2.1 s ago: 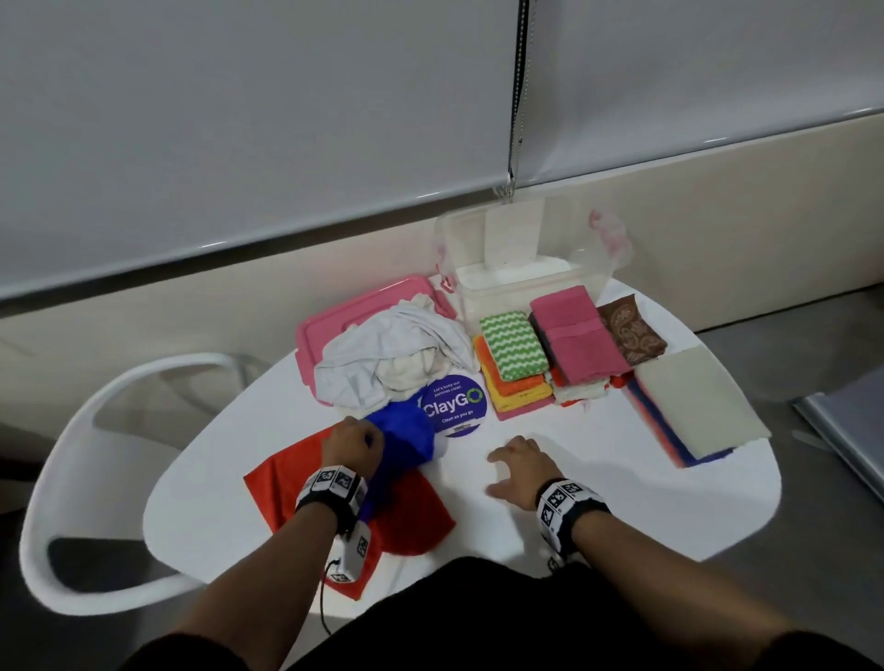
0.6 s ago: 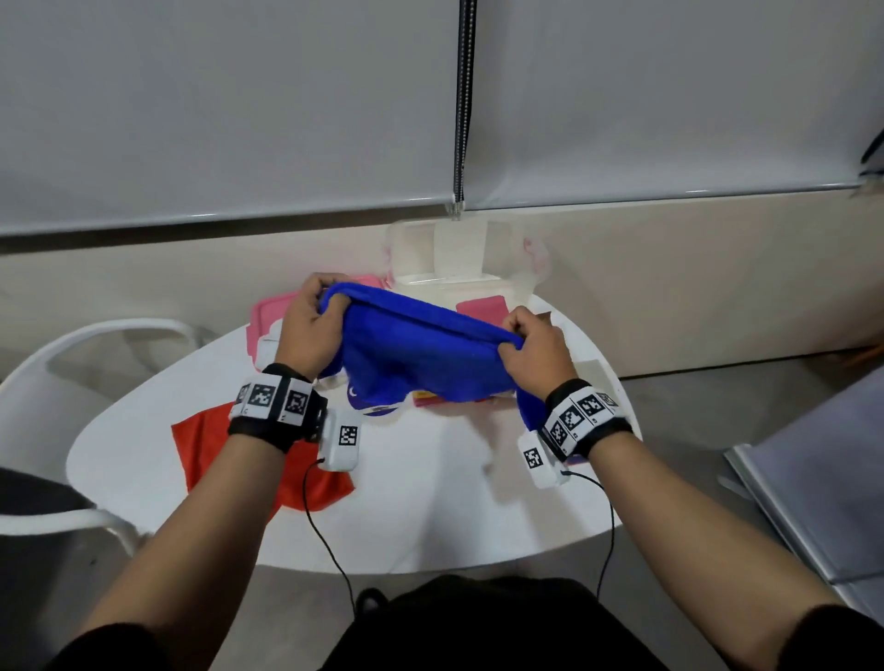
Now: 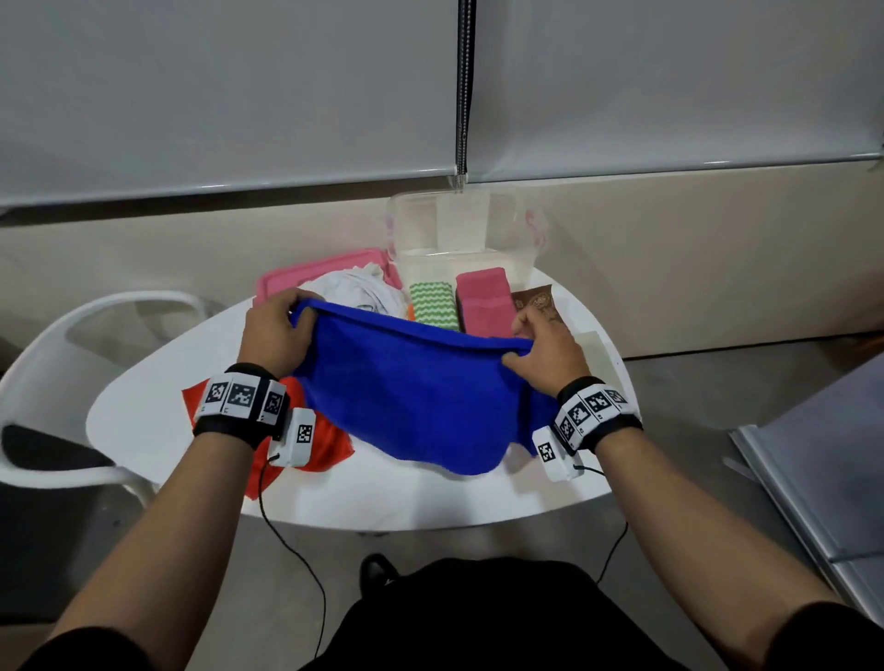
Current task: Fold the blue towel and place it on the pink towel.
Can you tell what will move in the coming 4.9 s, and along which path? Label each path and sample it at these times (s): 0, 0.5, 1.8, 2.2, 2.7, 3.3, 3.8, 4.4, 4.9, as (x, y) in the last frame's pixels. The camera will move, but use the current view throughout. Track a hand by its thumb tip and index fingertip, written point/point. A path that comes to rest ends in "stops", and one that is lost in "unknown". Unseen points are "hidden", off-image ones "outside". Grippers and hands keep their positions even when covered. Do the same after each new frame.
blue towel: (421, 385) (410, 346) (440, 432) (424, 423) (436, 407) (461, 358) (460, 355) (455, 346) (437, 415)
left hand: (307, 310)/(320, 302) (242, 296)/(230, 296) (436, 364)/(431, 356) (436, 361)/(409, 373) (431, 381)/(426, 364) (411, 341)/(401, 353) (402, 343)/(372, 342) (375, 344)/(373, 334) (419, 357)/(413, 354)
right hand: (506, 357)/(517, 338) (584, 345)/(582, 342) (448, 379)/(445, 366) (430, 382)/(434, 360) (454, 343)/(449, 345) (540, 305)/(528, 309) (550, 310)/(539, 310) (544, 337)/(542, 333) (469, 357)/(468, 362)

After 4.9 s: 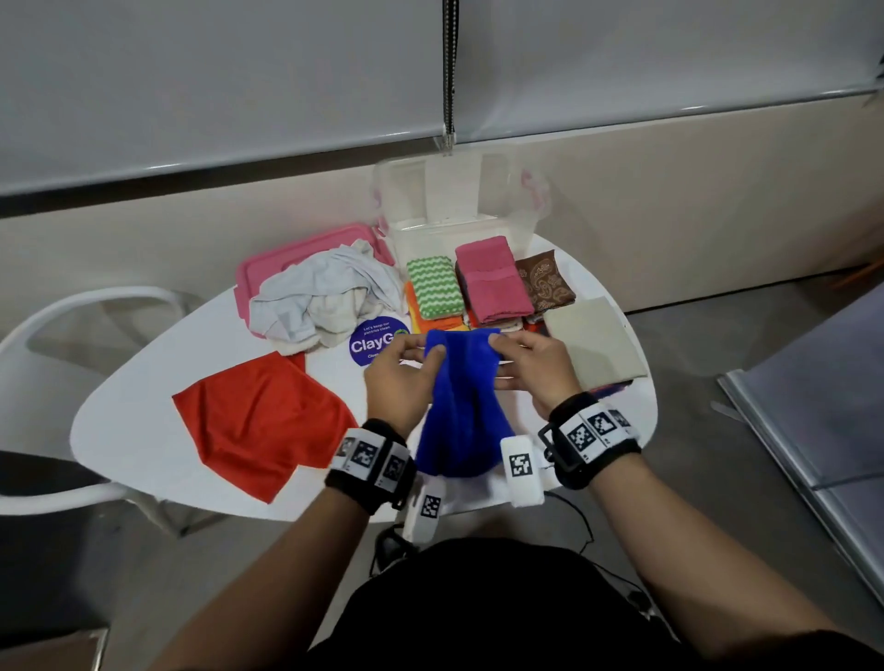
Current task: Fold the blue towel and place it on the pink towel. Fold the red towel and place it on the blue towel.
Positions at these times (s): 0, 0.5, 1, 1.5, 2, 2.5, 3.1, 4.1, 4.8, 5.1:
blue towel: (463, 404) (463, 399) (466, 356) (460, 372) (441, 394) (433, 408) (439, 403) (582, 276) (541, 271) (544, 279)
left hand: (438, 345)/(430, 342) (444, 366)/(468, 348) (445, 328)/(440, 317) (446, 343)/(445, 319) (425, 443)/(423, 433) (410, 410)/(403, 402) (430, 394)/(404, 397) (565, 260)/(538, 247) (512, 280)/(500, 268) (511, 290)/(497, 266)
right hand: (490, 340)/(490, 345) (472, 340)/(462, 344) (500, 300)/(491, 304) (468, 328)/(471, 316) (458, 458)/(459, 438) (450, 420)/(462, 417) (456, 410)/(475, 412) (610, 255)/(606, 268) (534, 271)/(533, 251) (529, 288)/(518, 269)

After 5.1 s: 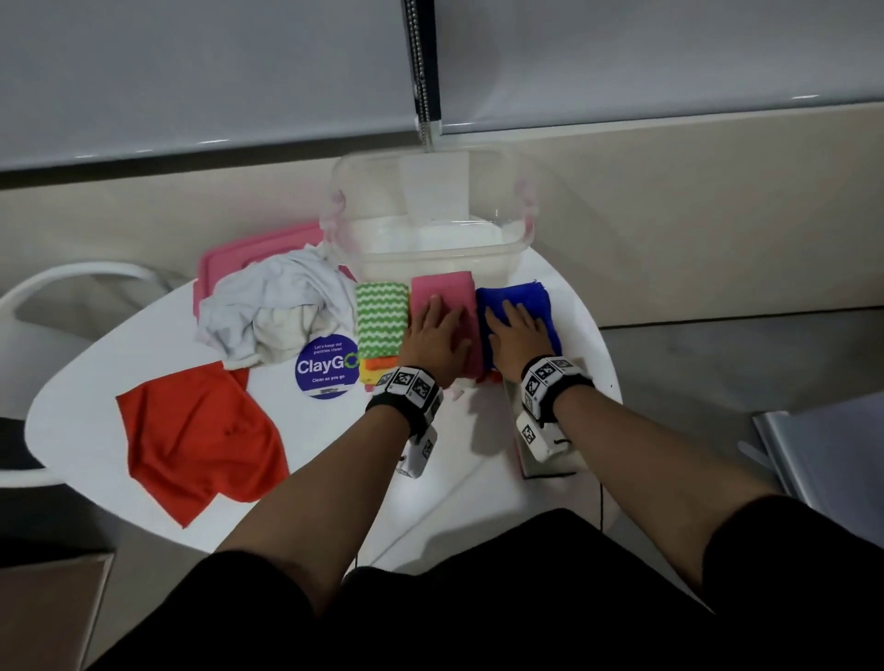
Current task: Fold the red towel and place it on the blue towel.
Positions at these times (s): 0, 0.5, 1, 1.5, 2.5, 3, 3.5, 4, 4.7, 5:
red towel: (200, 439) (198, 441) (272, 456) (352, 475) (312, 404) (340, 404) (343, 463) (372, 468) (386, 480) (404, 477)
left hand: (466, 338)/(457, 305) (267, 431)/(233, 406) (263, 467)/(274, 456) (284, 481)/(269, 458) (199, 337)/(210, 336) (246, 368)/(238, 341) (243, 438)/(242, 427) (307, 471)/(288, 457) (337, 448)/(326, 445) (402, 513)/(412, 488)
right hand: (493, 334)/(487, 306) (418, 394)/(440, 398) (292, 486)/(301, 453) (389, 480)/(417, 466) (399, 401)/(411, 379) (425, 406)/(439, 376) (455, 457)/(449, 452) (426, 513)/(423, 492) (429, 469)/(430, 468) (411, 454)/(415, 466)

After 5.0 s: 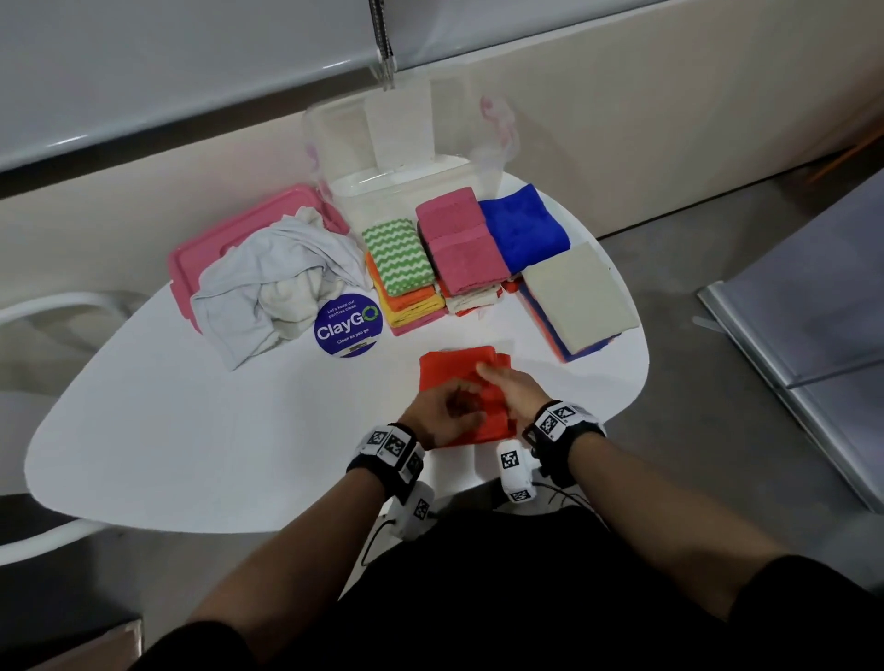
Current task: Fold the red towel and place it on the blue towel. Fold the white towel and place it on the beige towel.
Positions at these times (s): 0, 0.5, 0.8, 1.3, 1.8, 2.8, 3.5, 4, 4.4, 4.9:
red towel: (467, 390) (475, 399) (483, 396) (512, 319) (528, 213) (527, 227) (545, 225) stops
cream-white towel: (294, 302) (294, 302) (294, 302) (294, 302) (294, 302) (294, 302) (294, 302) (319, 348) (328, 356) (373, 373)
pale grey-white cloth: (267, 273) (267, 273) (267, 273) (267, 273) (267, 273) (267, 273) (254, 270) (249, 328) (259, 338) (238, 389)
left hand: (481, 415)/(480, 394) (460, 396)/(428, 385) (481, 390)/(454, 366) (501, 305)/(497, 281) (515, 199)/(478, 185) (447, 239)/(433, 233) (265, 328)/(242, 319) (307, 396)/(291, 403) (300, 387)/(290, 378) (146, 401)/(155, 411)
right hand: (472, 362)/(473, 378) (521, 395)/(519, 376) (498, 384)/(517, 384) (537, 297)/(515, 299) (547, 184)/(557, 189) (507, 235)/(494, 206) (371, 408)/(377, 370) (337, 388)/(362, 355) (321, 410)/(321, 397) (435, 357)/(451, 362)

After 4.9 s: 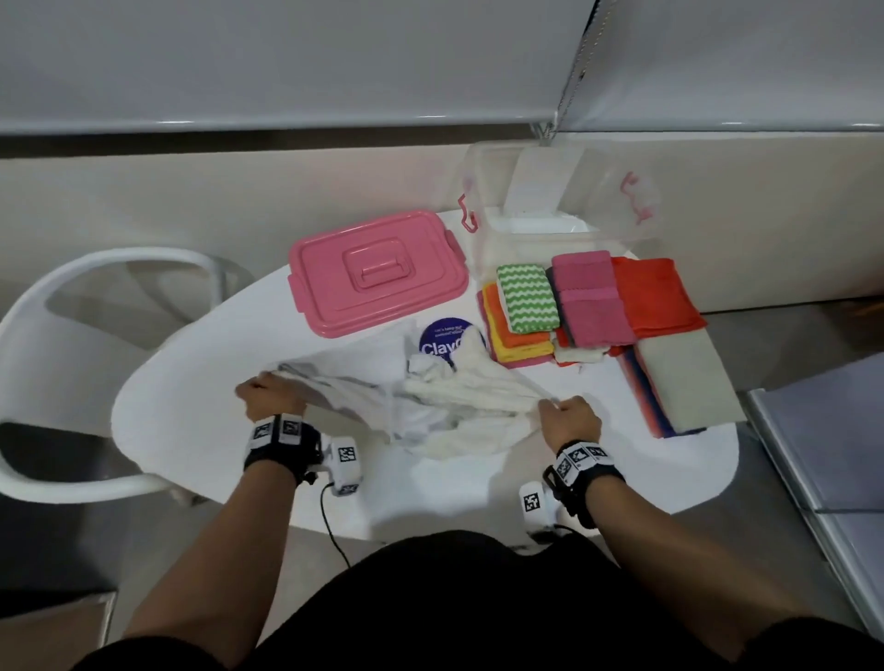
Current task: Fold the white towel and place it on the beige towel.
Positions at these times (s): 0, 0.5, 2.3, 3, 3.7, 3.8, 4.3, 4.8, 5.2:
cream-white towel: (477, 401) (520, 426) (635, 412) (610, 318) (615, 297) (620, 297) (669, 361) (586, 416) (574, 425)
pale grey-white cloth: (359, 386) (464, 473) stops
left hand: (259, 374)/(258, 385) (502, 412)/(470, 369) unknown
right hand: (546, 402)/(556, 409) (569, 365)/(573, 378) (691, 399)/(625, 363) (851, 262)/(818, 278) (871, 237)/outside (882, 236)/outside outside (744, 333)/(758, 325) (692, 423)/(696, 419)

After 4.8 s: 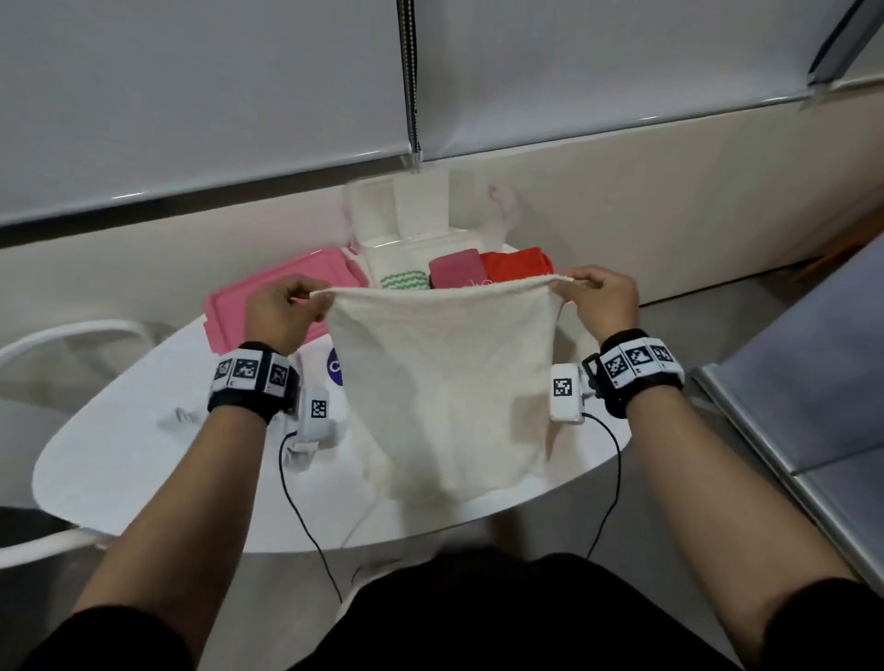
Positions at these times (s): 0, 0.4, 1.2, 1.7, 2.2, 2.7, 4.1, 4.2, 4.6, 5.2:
cream-white towel: (445, 387) (445, 400) (441, 425) (434, 426) (441, 436) (449, 423) (437, 426) (437, 425) (483, 426) (514, 429)
left hand: (329, 294)/(330, 289) (330, 383)/(337, 376) (380, 408)/(373, 376) (359, 411)/(362, 390) (353, 484)/(374, 475) (357, 415)/(352, 430) (378, 429)/(350, 429) (381, 422)/(354, 416) (449, 381)/(445, 379) (496, 428)/(471, 427)
right hand: (552, 286)/(559, 276) (548, 379)/(550, 374) (507, 394)/(498, 372) (508, 391)/(504, 382) (550, 490)/(532, 476) (536, 417)/(539, 410) (435, 464)/(429, 419) (429, 474)/(429, 422) (470, 440)/(486, 447) (527, 416)/(542, 428)

